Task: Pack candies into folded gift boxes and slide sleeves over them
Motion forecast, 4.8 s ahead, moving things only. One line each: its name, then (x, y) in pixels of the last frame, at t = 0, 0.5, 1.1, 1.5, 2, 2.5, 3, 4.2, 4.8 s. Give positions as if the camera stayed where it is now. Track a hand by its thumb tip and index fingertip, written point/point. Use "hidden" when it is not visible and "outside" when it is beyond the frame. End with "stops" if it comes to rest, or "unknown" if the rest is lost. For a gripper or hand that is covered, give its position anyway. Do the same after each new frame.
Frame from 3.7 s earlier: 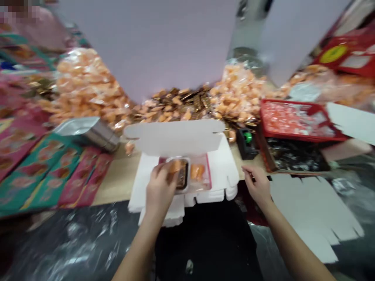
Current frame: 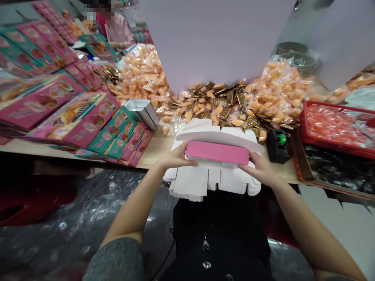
pink printed gift box: (217, 153) (217, 148) (217, 151) (217, 151) (218, 151) (217, 162) (218, 160) (220, 153) (220, 155)
left hand: (197, 163)/(197, 143) (202, 153)/(197, 139) (186, 140)/(190, 130) unknown
right hand: (240, 164)/(238, 150) (243, 137)/(241, 137) (236, 156)/(240, 140) (237, 157)/(241, 142) (239, 157)/(243, 141) (239, 161)/(240, 146) (239, 161)/(239, 148) (286, 162)/(282, 161) (237, 156)/(243, 141)

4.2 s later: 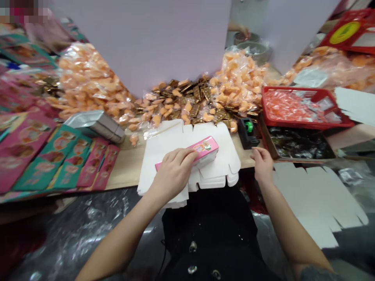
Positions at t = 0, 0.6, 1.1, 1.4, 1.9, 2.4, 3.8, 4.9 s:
pink printed gift box: (190, 155) (194, 156) (191, 158) (190, 157) (191, 156) (191, 153) (197, 154) (118, 120)
left hand: (191, 163)/(199, 154) (196, 163)/(202, 153) (197, 164)/(196, 146) (184, 169)/(180, 149) (185, 170)/(183, 154) (181, 169)/(184, 159) (180, 173)/(174, 163) (24, 211)/outside
right hand: (253, 149)/(250, 148) (205, 156)/(210, 138) (256, 138)/(260, 137) (256, 133)/(257, 137) (254, 143)/(253, 148) (254, 144)/(252, 147) (200, 186)/(211, 162) (200, 188)/(194, 178)

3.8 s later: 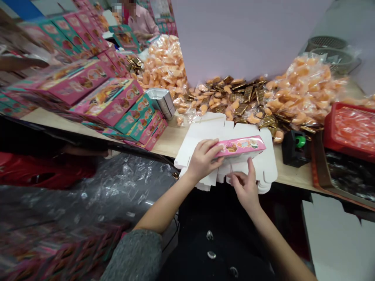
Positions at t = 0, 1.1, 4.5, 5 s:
pink printed gift box: (236, 148) (191, 96) (109, 98) (109, 98)
bunch of orange candies and gold packets: hidden hidden (214, 88) (261, 88)
left hand: (222, 157)/(221, 146) (139, 135)/(115, 124) (216, 77)/(217, 81) (238, 75)/(236, 76)
right hand: (234, 177)/(249, 160) (230, 179)/(229, 168) (213, 79)/(212, 81) (282, 66)/(290, 66)

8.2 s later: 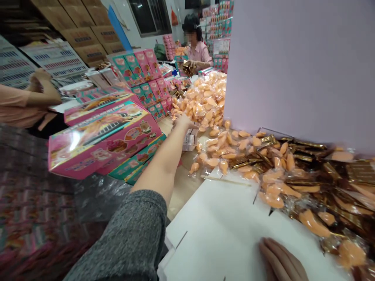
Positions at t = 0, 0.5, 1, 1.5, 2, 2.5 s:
handful of wrapped orange candies: (205, 114) (205, 114) (205, 114) (205, 114) (216, 123) (232, 136)

